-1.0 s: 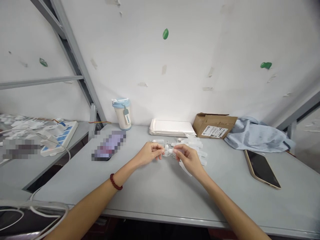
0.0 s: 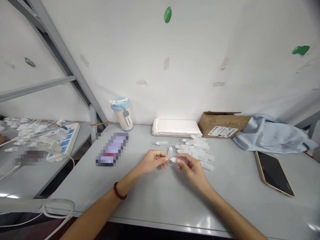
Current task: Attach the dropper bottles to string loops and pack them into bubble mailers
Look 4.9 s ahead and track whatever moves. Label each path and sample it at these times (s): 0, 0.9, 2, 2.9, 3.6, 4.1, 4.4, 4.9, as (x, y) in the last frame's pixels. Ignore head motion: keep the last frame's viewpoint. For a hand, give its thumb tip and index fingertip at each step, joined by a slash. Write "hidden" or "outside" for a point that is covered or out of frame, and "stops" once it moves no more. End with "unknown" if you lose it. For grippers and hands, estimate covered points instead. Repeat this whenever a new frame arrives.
small translucent dropper bottle: (175, 160) (175, 161) (175, 159) (169, 149) (163, 145) stops
small translucent dropper bottle: (170, 152) (170, 152) (170, 152) (170, 152) (172, 153) (175, 155) (179, 152) (177, 154)
left hand: (170, 159)/(169, 163) (170, 159)/(167, 164) (169, 158)/(166, 164) (160, 149)/(158, 155) (156, 146)/(156, 149) (161, 149)/(163, 150) (165, 152)/(167, 160) (168, 155)/(169, 160)
right hand: (178, 159)/(176, 159) (177, 159)/(175, 158) (177, 157)/(176, 157) (174, 158)/(173, 150) (167, 166)/(169, 161) (180, 156)/(178, 155) (184, 152)/(183, 151) (183, 153)/(181, 154)

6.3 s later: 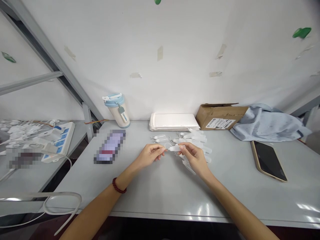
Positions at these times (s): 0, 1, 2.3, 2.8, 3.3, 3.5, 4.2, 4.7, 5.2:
small translucent dropper bottle: (175, 148) (174, 154) (172, 153) (167, 148) (163, 144) stops
small translucent dropper bottle: (189, 166) (189, 166) (189, 166) (189, 166) (188, 169) (187, 169) (181, 166) stops
left hand: (165, 148)/(166, 155) (166, 156)/(166, 162) (164, 155)/(163, 158) (160, 149)/(159, 152) (157, 145)/(154, 149) (156, 144)/(153, 148) (164, 158)/(166, 151) (169, 162)/(174, 157) (169, 155)/(169, 159)
right hand: (181, 146)/(178, 146) (179, 151)/(176, 154) (177, 152)/(173, 152) (183, 153)/(185, 156) (185, 165)/(193, 170) (184, 167)/(191, 170) (182, 168)/(184, 169) (180, 164)/(186, 167) (182, 161)/(187, 168)

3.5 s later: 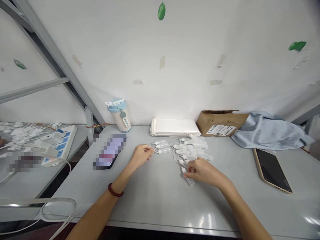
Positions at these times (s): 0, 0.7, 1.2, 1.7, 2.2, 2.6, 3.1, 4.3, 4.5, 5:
small translucent dropper bottle: (187, 177) (182, 173) stops
left hand: (156, 150)/(153, 154) (164, 164)/(166, 157) (170, 169)/(174, 164) (169, 162)/(169, 165) (169, 160)/(168, 166) (171, 164)/(170, 171) (171, 165)/(170, 172) (173, 169)/(173, 176) (173, 169)/(174, 176) (170, 166)/(173, 168)
right hand: (185, 174)/(191, 178) (183, 176)/(184, 176) (181, 172)/(187, 175) (182, 168)/(187, 175) (181, 168)/(187, 174) (181, 168)/(184, 177) (181, 169)/(182, 179) (179, 169)/(181, 181) (179, 169)/(181, 181) (178, 162)/(181, 180)

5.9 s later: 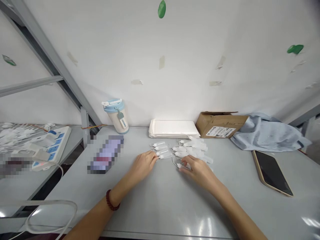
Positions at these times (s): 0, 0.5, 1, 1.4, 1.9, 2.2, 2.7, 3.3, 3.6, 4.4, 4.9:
small translucent dropper bottle: (165, 156) (164, 154) (160, 151) stops
small translucent dropper bottle: (183, 167) (182, 167) (182, 164) (182, 165) (180, 166) (182, 170) (182, 171) (181, 175) (183, 177) (181, 178) (182, 174)
left hand: (155, 156)/(156, 161) (154, 153)/(155, 156) (151, 149)/(151, 152) (156, 152)/(157, 149) (167, 165)/(169, 169) (169, 167)/(171, 171) (170, 169)/(172, 174) (171, 174)/(172, 180) (172, 176)/(174, 180) (173, 176)/(173, 181) (168, 172)/(169, 171)
right hand: (182, 167)/(182, 164) (182, 169)/(180, 168) (182, 166)/(179, 164) (181, 165)/(179, 167) (180, 162)/(177, 170) (180, 162)/(176, 167) (178, 163)/(176, 168) (176, 166)/(175, 171) (179, 167)/(176, 171) (179, 168)/(176, 173) (179, 164)/(176, 169)

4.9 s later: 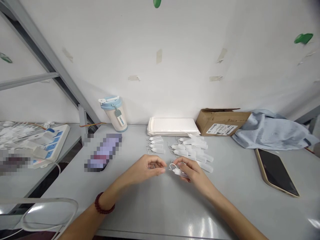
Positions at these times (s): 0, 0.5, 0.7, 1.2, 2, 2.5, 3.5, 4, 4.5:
small translucent dropper bottle: (180, 173) (180, 178) (178, 178) (177, 177) (175, 176) (177, 175) (177, 175) (175, 174) (159, 154)
left hand: (166, 171)/(168, 170) (172, 178)/(170, 184) (170, 178)/(169, 183) (168, 179)/(168, 182) (167, 175)/(165, 179) (168, 175)/(167, 179) (167, 174)/(166, 180) (166, 174)/(165, 179) (149, 154)/(149, 160)
right hand: (177, 162)/(174, 167) (177, 169)/(174, 172) (174, 169)/(172, 172) (172, 167)/(171, 170) (174, 163)/(170, 167) (174, 163)/(172, 167) (175, 164)/(171, 166) (173, 164)/(171, 164) (183, 156)/(179, 154)

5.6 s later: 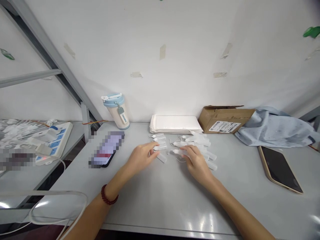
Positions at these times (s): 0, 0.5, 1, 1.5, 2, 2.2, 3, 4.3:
small translucent dropper bottle: (180, 152) (178, 153) (178, 152) (176, 155) (176, 158) (176, 159) (176, 160) (168, 161)
left hand: (159, 151)/(159, 146) (160, 153)/(158, 148) (167, 155)/(166, 159) (166, 153)/(166, 159) (168, 157)/(165, 163) (168, 158)/(166, 164) (169, 159)/(165, 168) (158, 162)/(159, 165)
right hand: (185, 154)/(179, 149) (183, 152)/(180, 152) (184, 153)/(181, 150) (182, 156)/(179, 154) (183, 158)/(178, 156) (182, 159)/(178, 158) (183, 162)/(176, 159) (176, 163)/(172, 159)

